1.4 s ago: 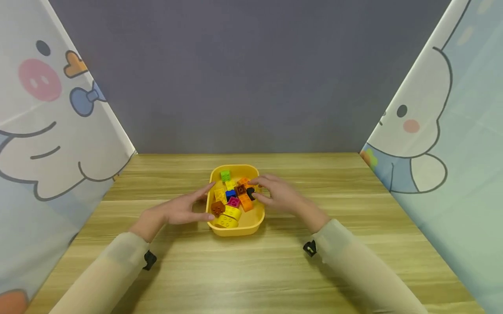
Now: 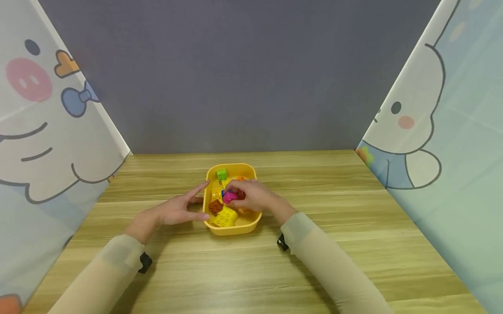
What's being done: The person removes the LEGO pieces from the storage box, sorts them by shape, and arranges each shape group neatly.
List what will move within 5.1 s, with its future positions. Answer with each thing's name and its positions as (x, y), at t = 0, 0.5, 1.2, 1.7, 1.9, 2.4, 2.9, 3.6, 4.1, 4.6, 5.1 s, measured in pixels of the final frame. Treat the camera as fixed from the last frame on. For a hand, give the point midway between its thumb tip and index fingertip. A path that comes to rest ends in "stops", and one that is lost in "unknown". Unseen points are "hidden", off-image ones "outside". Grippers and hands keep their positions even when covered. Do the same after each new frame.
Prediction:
pink square brick: (229, 197) (241, 184) (282, 175) (286, 177) (283, 179) (279, 182) (275, 183) stops
right hand: (225, 202) (236, 189) (280, 178) (285, 181) (282, 183) (278, 186) (273, 187) (274, 187) (275, 187) (274, 178) (236, 190)

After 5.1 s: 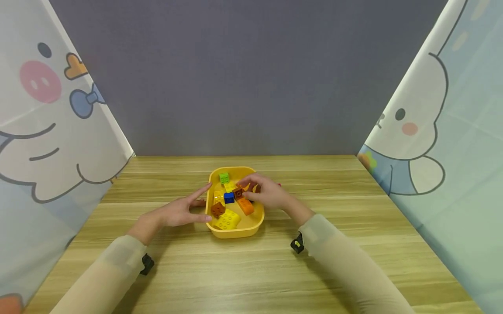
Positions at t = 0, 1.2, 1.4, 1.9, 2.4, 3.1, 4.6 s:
brown square brick: (218, 209) (223, 210) (225, 211) (224, 205) (228, 199) (261, 178) (291, 188)
right hand: (239, 193) (220, 217) (221, 217) (219, 211) (222, 205) (257, 181) (291, 190)

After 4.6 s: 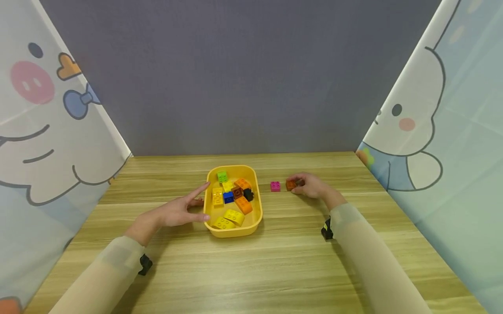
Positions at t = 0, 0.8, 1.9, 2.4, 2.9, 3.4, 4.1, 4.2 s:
right hand: (291, 187) (291, 188) (246, 187) (224, 195) (225, 201) (225, 209) (226, 205) (224, 204)

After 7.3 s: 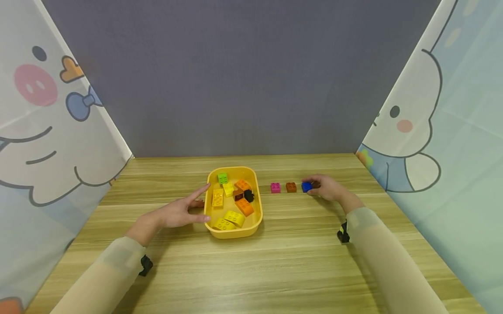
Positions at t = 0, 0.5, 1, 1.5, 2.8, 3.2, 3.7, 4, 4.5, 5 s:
right hand: (307, 188) (307, 188) (307, 181) (276, 180) (230, 198) (227, 202) (229, 204) (229, 202) stops

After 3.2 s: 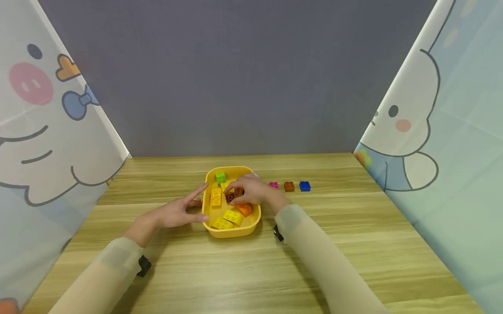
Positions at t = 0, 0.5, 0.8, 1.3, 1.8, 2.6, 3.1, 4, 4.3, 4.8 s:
brown square brick: (230, 197) (231, 199) (231, 198) (234, 194) (236, 192) (245, 180) (277, 178) (318, 176) (320, 180) (320, 185)
right hand: (225, 201) (227, 204) (227, 202) (230, 201) (228, 200) (240, 184) (275, 183) (319, 180) (322, 183) (322, 187)

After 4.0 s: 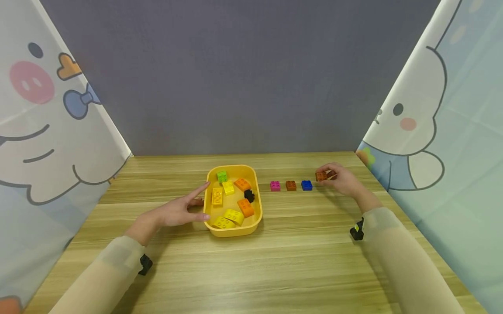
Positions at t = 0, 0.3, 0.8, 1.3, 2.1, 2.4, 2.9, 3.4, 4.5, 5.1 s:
black square brick: (249, 196) (249, 196) (249, 196) (249, 196) (249, 196) (249, 196) (249, 196) (248, 195) (243, 188) (272, 181)
right hand: (322, 179) (324, 182) (325, 186) (325, 186) (305, 176) (282, 180) (245, 189) (242, 197) (238, 192) (268, 186)

